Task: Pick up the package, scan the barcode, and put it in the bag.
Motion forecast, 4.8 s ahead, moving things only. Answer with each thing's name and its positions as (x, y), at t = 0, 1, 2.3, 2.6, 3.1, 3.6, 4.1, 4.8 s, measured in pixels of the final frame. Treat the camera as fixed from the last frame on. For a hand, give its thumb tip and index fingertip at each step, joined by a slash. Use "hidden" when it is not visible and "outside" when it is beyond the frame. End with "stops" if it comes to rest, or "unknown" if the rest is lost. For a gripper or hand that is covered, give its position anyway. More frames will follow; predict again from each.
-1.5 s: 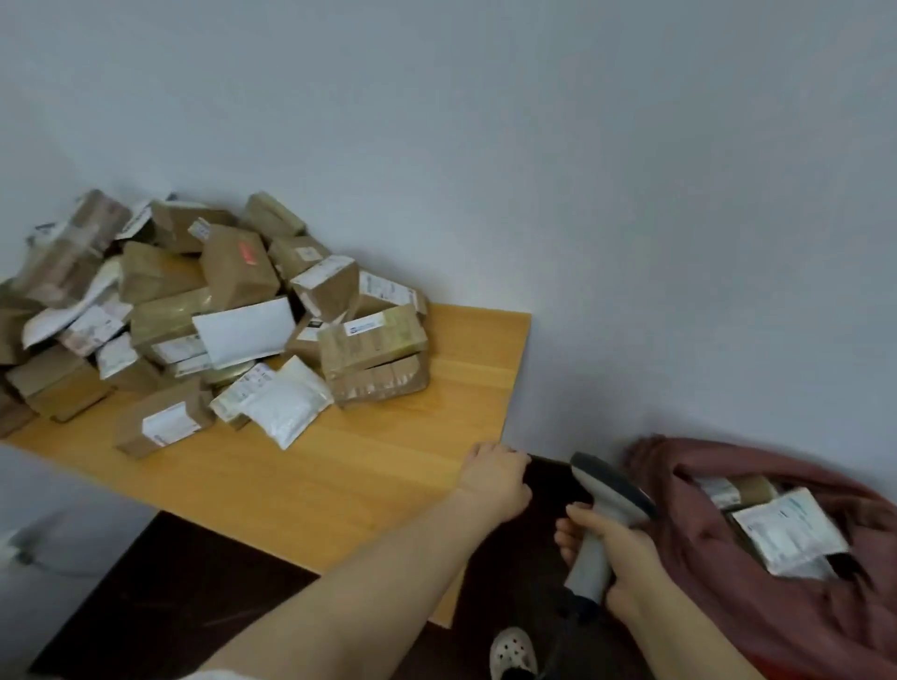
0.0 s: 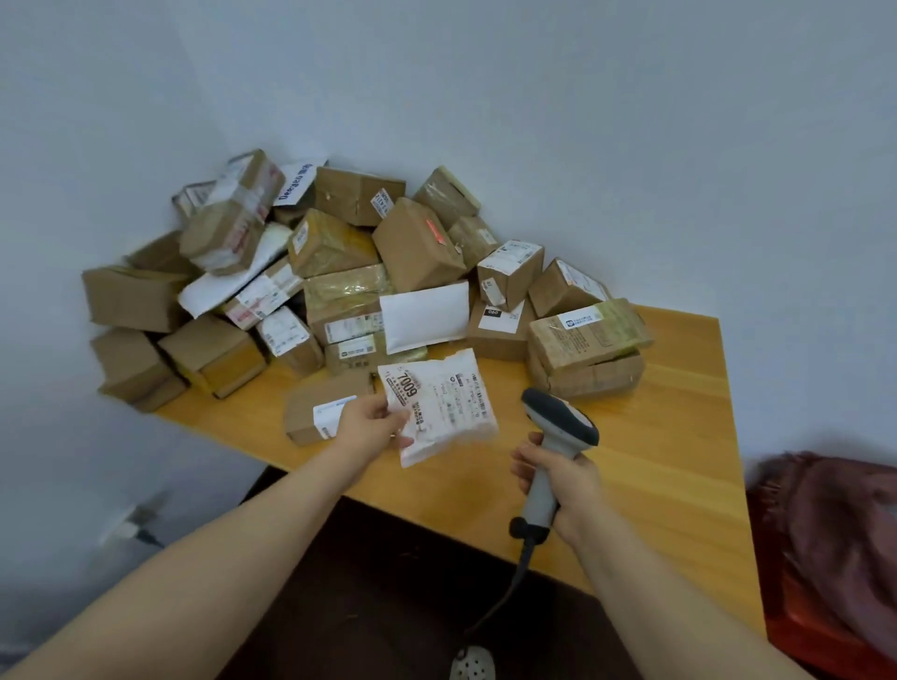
gray handheld barcode scanner: (555, 446) (519, 420) (434, 432) (541, 440) outside outside outside outside
white plastic mailer marked 7009: (440, 405) (407, 406) (383, 345) (465, 374) (793, 531) outside outside outside
left hand: (405, 418)/(408, 410) (361, 399)/(359, 394) (360, 376)/(362, 367) (425, 399)/(433, 393) (759, 517)/(741, 523) outside outside outside
right hand: (515, 450)/(523, 444) (479, 433)/(495, 431) (383, 447)/(394, 455) (495, 430)/(514, 430) (826, 584)/(871, 591) outside outside outside

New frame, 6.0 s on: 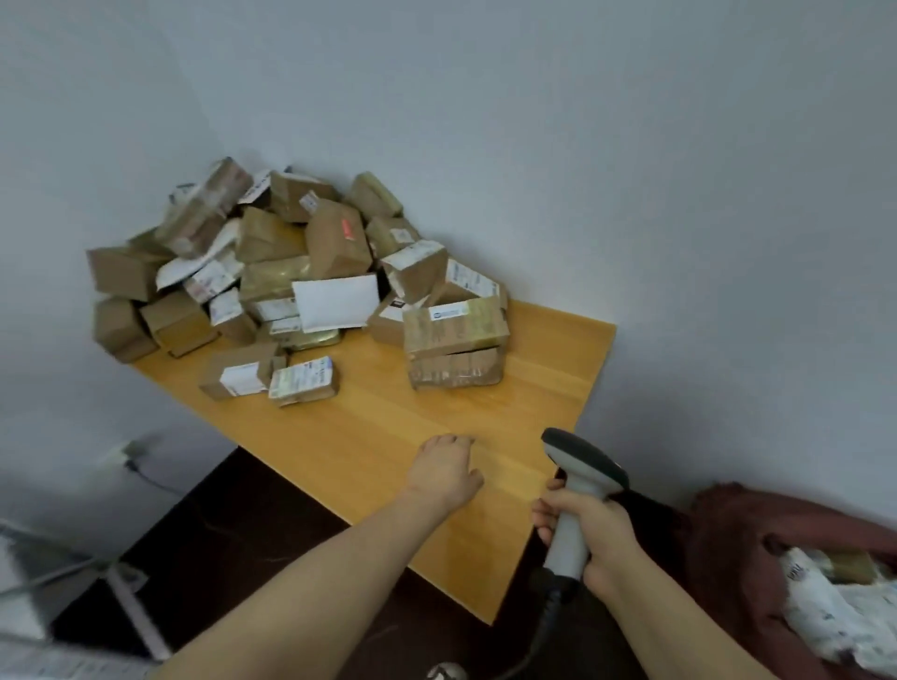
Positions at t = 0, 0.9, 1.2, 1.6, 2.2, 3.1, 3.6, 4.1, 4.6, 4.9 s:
gray handheld barcode scanner: (580, 494) (368, 388) (356, 398) (296, 421) (197, 431) (340, 465) outside outside outside outside
small box covered by a long shipping label: (303, 380) (307, 384) (297, 396) (263, 392) (196, 380) (298, 410) (676, 608) (885, 644) (886, 639) (837, 658)
left hand: (480, 466)/(470, 431) (315, 402)/(300, 358) (320, 397)/(292, 386) (249, 392)/(261, 389) (183, 383)/(190, 374) (290, 401)/(303, 405) (657, 610)/(666, 600) (844, 638)/(841, 607) (849, 611)/(873, 613) (800, 632)/(795, 637)
right hand: (537, 502)/(541, 495) (341, 396)/(347, 395) (327, 405)/(334, 403) (259, 436)/(268, 428) (171, 455)/(172, 454) (310, 457)/(321, 457) (681, 668)/(707, 679) outside outside outside

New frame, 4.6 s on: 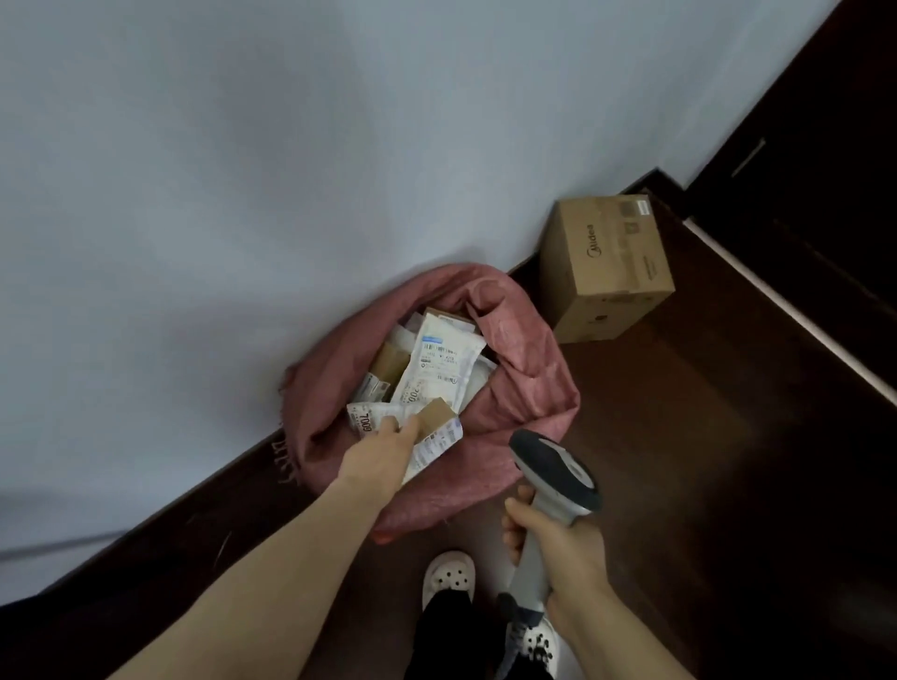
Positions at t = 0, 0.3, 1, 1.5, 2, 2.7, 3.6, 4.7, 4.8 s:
gray handheld barcode scanner: (551, 508) (527, 494) outside hidden hidden hidden hidden hidden hidden
small box covered by a long shipping label: (428, 437) (435, 457) (428, 466) stops
left hand: (395, 449)/(409, 419) (403, 475)/(409, 472) (272, 596)/(283, 514) unknown
right hand: (504, 509)/(511, 509) (491, 501)/(496, 502) outside unknown

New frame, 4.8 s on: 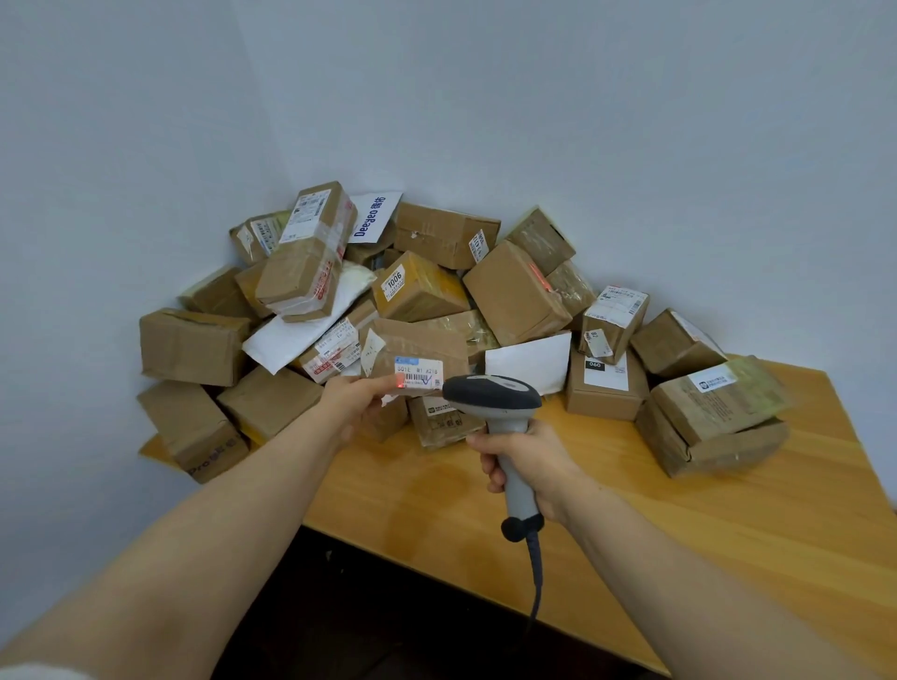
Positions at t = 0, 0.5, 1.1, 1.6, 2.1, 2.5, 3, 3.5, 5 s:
gray handheld barcode scanner: (503, 426) (504, 419) (504, 417) (578, 471) outside outside outside outside outside
brown box with a blue and white label: (415, 360) (416, 356) (423, 359) (482, 406) outside outside outside outside outside
left hand: (403, 380)/(386, 376) (405, 377)/(387, 376) (404, 370)/(392, 376) (454, 409)/(452, 411) outside/(884, 646) outside outside outside outside
right hand: (466, 443)/(477, 448) (463, 437)/(478, 443) (459, 427)/(473, 435) (533, 464)/(540, 467) outside outside outside outside outside

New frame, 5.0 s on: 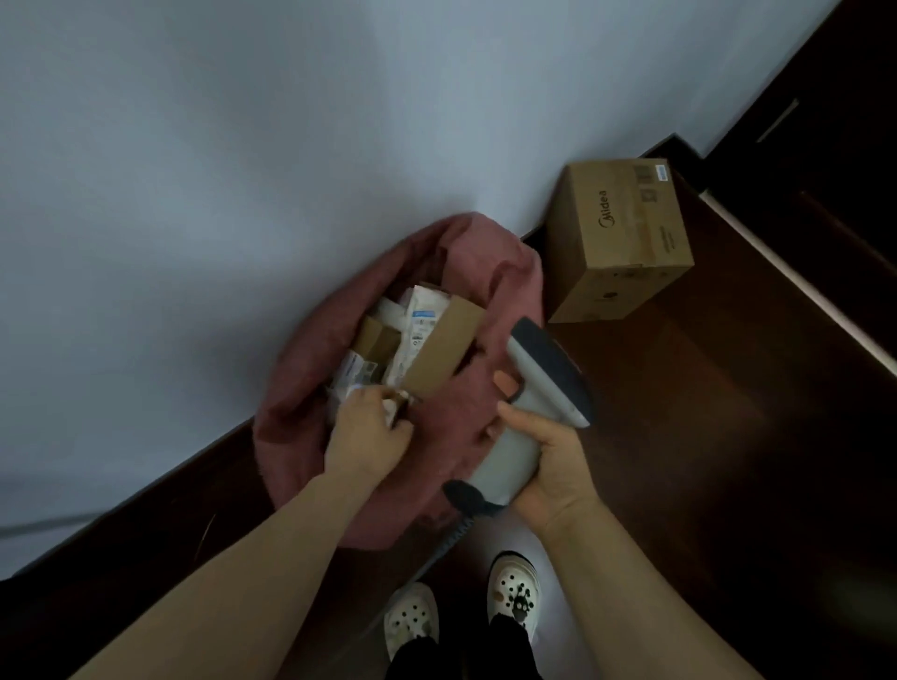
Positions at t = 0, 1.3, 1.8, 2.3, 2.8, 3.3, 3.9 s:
gray handheld barcode scanner: (530, 414) (524, 463) (522, 567) hidden hidden hidden hidden
large pink woven sack: (399, 379) (398, 397) outside stops
left hand: (402, 420)/(389, 389) (276, 434)/(274, 401) (247, 507)/(235, 438) unknown
right hand: (492, 406)/(485, 379) (475, 460)/(490, 453) (448, 558)/(453, 540) unknown

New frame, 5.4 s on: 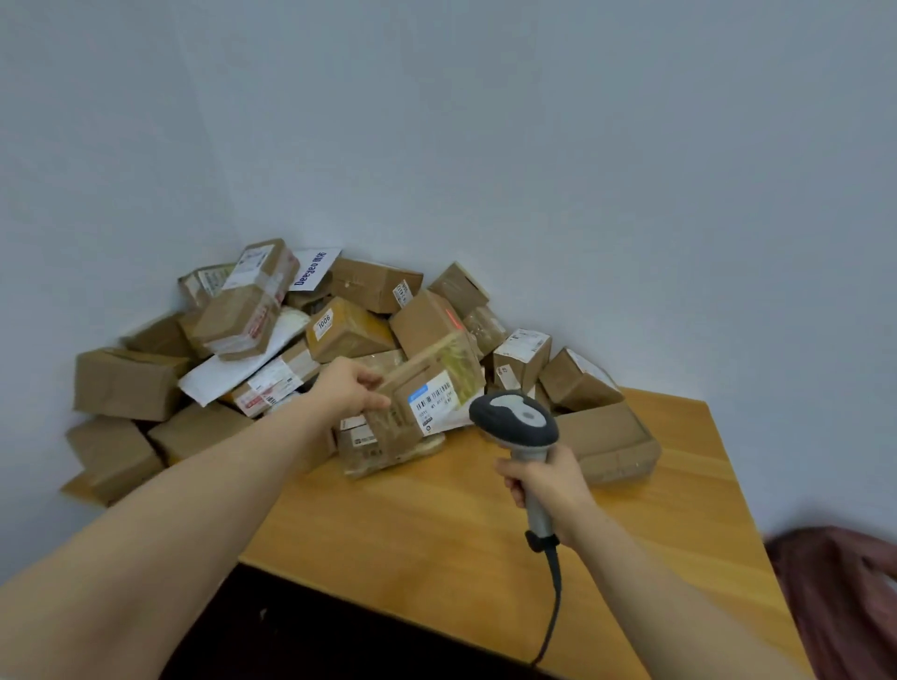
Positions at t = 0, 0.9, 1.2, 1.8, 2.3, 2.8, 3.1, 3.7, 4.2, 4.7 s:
gray handheld barcode scanner: (523, 449) (515, 446) (511, 447) (709, 540) outside outside outside outside outside outside
flat cardboard box with yellowish tape: (425, 394) (417, 387) (420, 390) (564, 435) (875, 627) outside outside outside outside outside
left hand: (390, 405)/(380, 379) (380, 382)/(374, 362) (380, 383)/(376, 364) (533, 435)/(531, 432) outside outside outside outside outside (812, 541)/(746, 502)
right hand: (495, 466)/(505, 468) (488, 469)/(499, 466) (484, 469)/(496, 468) (654, 535)/(664, 539) outside outside outside outside outside outside

